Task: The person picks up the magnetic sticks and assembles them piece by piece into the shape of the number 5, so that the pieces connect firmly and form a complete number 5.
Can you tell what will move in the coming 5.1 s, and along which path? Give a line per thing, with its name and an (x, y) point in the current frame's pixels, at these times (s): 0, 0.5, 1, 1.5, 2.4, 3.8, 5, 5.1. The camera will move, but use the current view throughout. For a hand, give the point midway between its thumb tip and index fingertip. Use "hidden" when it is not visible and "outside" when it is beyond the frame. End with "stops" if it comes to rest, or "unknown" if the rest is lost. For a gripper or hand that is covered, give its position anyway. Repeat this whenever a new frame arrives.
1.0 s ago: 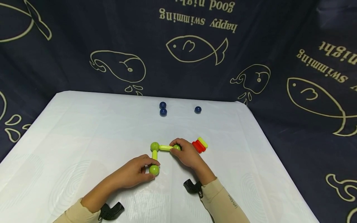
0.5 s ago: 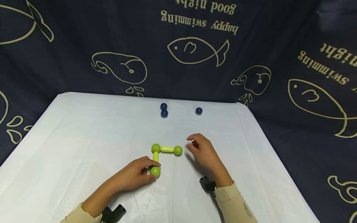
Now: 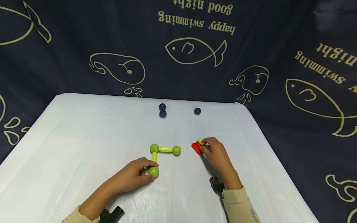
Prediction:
red magnetic stick: (196, 149) (196, 149) (196, 149) (195, 148) (195, 148) (196, 147) (183, 154) (179, 157)
right hand: (202, 146) (201, 148) (201, 148) (195, 153) (195, 154) (196, 149) (183, 155) (180, 158)

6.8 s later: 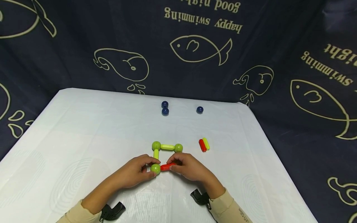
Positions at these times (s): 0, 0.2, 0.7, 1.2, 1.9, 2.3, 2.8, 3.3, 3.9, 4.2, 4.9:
right hand: (168, 168) (169, 167) (181, 143) (178, 123) (170, 116) (170, 119) (174, 114) (169, 111) (164, 111) (164, 112) (166, 110)

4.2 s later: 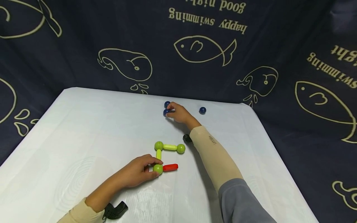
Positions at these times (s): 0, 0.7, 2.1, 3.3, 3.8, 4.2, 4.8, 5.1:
dark blue magnetic ball: (167, 113) (170, 111) (182, 144) (182, 166) stops
right hand: (167, 112) (169, 110) (182, 143) (184, 168) (189, 161) (207, 148) (203, 148) (203, 148)

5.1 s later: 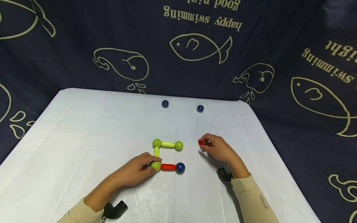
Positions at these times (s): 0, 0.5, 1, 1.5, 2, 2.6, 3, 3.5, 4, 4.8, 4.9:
green magnetic ball-and-stick assembly: (157, 149) (156, 149) (156, 149) (156, 149) (156, 148) (158, 142) (158, 137) (160, 130) stops
red magnetic stick: (168, 167) (168, 167) (168, 167) (168, 167) (169, 165) (169, 158) (170, 152) (171, 144) (172, 142) stops
red magnetic stick: (201, 143) (198, 145) (196, 146) (196, 147) (195, 147) (192, 147) (189, 149) (187, 152) (186, 153) stops
dark blue magnetic ball: (180, 167) (180, 167) (180, 167) (180, 167) (181, 165) (181, 158) (181, 152) (181, 144) (182, 143) stops
left hand: (158, 166) (158, 166) (158, 166) (158, 166) (159, 165) (160, 158) (160, 151) (161, 142) stops
right hand: (201, 146) (198, 148) (196, 150) (196, 150) (197, 149) (193, 147) (190, 148) (188, 148) (186, 148) stops

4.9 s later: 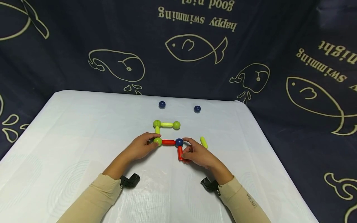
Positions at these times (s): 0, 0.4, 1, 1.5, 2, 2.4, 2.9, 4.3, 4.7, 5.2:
dark blue magnetic ball: (197, 109) (197, 109) (197, 109) (197, 109) (197, 109) (197, 109) (197, 109) (196, 111) (197, 114) (197, 123)
right hand: (182, 148) (182, 148) (197, 138) (196, 132) (198, 115) (201, 107) (200, 107) (196, 110) (197, 113) (197, 123)

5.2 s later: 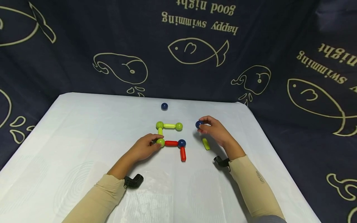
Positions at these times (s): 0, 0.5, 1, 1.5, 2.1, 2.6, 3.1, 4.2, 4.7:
dark blue magnetic ball: (199, 125) (201, 136) (198, 148) (191, 161) (186, 165) (186, 165) (183, 165) stops
right hand: (199, 124) (201, 135) (200, 149) (192, 161) (187, 166) (187, 165) (186, 166) (206, 142) (203, 146)

